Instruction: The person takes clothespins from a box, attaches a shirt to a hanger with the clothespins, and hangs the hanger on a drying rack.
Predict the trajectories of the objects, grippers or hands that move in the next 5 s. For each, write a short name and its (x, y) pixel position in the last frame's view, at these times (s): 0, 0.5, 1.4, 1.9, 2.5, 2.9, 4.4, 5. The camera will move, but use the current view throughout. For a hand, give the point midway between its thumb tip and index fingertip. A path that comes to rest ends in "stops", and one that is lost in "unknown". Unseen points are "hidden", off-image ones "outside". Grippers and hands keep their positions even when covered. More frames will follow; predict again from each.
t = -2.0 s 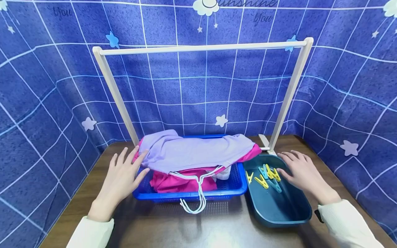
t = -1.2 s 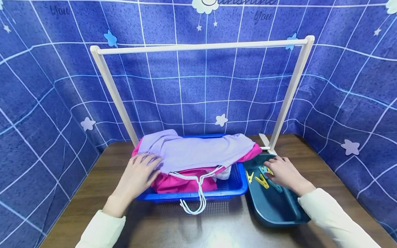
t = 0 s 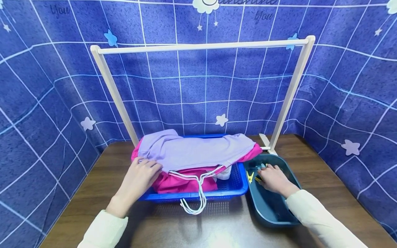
yellow clothespin: (259, 181) (259, 180) (265, 174) (269, 165) (268, 148) (262, 143) (238, 134) (236, 136)
left hand: (156, 170) (156, 167) (155, 156) (155, 151) (155, 147) stops
right hand: (255, 180) (255, 180) (260, 174) (264, 167) (263, 150) (258, 144) (238, 135) (235, 135)

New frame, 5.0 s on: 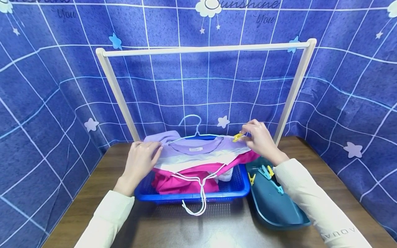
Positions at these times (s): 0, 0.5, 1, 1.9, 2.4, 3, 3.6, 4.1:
left hand: (157, 146) (157, 146) (157, 146) (151, 147) (148, 148) stops
right hand: (237, 137) (236, 137) (243, 137) (263, 153) (263, 168) (259, 171) (259, 172) (256, 173)

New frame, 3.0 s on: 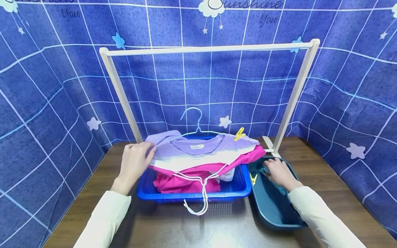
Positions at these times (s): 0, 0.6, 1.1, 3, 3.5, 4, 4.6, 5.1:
teal clothespin: (265, 171) (264, 170) (263, 172) (267, 171) (267, 164) (260, 160) (237, 157) (223, 154)
right hand: (261, 171) (260, 173) (258, 173) (261, 171) (260, 165) (251, 160) (231, 157) (217, 154)

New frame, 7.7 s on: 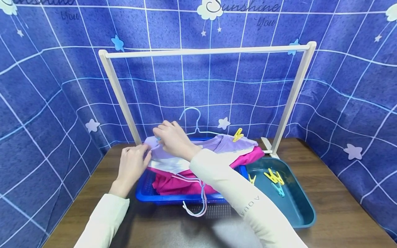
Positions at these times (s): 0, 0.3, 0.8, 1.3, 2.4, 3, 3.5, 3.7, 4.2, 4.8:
right hand: (155, 139) (155, 139) (153, 141) (154, 140) (160, 141) (181, 146) (208, 143) (219, 141) (241, 137) (243, 143)

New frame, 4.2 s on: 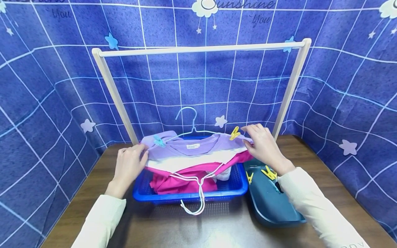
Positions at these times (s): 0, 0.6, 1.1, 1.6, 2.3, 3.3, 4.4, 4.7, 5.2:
purple T-shirt on a light blue hanger: (196, 147) (196, 147) (196, 146) (196, 145) (199, 135) (203, 124) (214, 116) (217, 115) (219, 114)
yellow clothespin: (235, 134) (235, 134) (235, 134) (236, 131) (241, 122) (247, 106) (260, 94) (264, 93) (266, 94)
teal clothespin: (159, 141) (159, 141) (159, 141) (160, 137) (163, 121) (169, 95) (180, 77) (183, 75) (186, 73)
left hand: (142, 151) (143, 151) (143, 150) (143, 147) (146, 130) (151, 104) (161, 86) (163, 82) (165, 81)
right hand: (238, 135) (240, 141) (240, 140) (241, 139) (247, 130) (253, 117) (268, 106) (271, 106) (273, 107)

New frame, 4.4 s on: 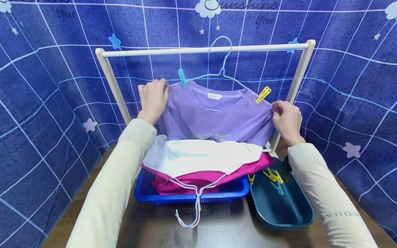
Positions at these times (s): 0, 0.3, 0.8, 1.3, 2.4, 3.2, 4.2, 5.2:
left hand: (163, 86) (166, 83) (168, 81) (168, 83) (171, 99) (168, 130) (155, 168) (156, 175)
right hand: (271, 107) (274, 107) (276, 108) (275, 109) (272, 113) (279, 134) (272, 167) (271, 182)

